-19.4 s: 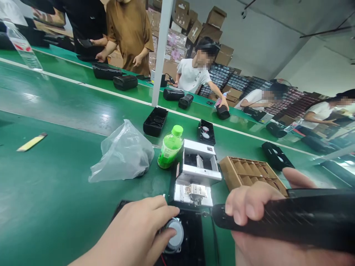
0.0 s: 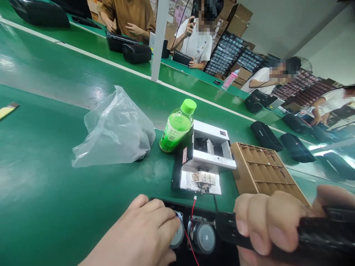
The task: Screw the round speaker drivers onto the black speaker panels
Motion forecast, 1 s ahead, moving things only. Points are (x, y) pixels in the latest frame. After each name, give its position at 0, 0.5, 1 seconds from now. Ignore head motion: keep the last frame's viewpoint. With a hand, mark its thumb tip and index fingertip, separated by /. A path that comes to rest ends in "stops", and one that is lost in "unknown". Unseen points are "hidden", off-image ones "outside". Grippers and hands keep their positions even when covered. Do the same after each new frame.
black electric screwdriver: hidden (286, 236) (281, 228)
left hand: (172, 247)/(179, 229) (175, 248)/(176, 234) (169, 237)/(175, 226)

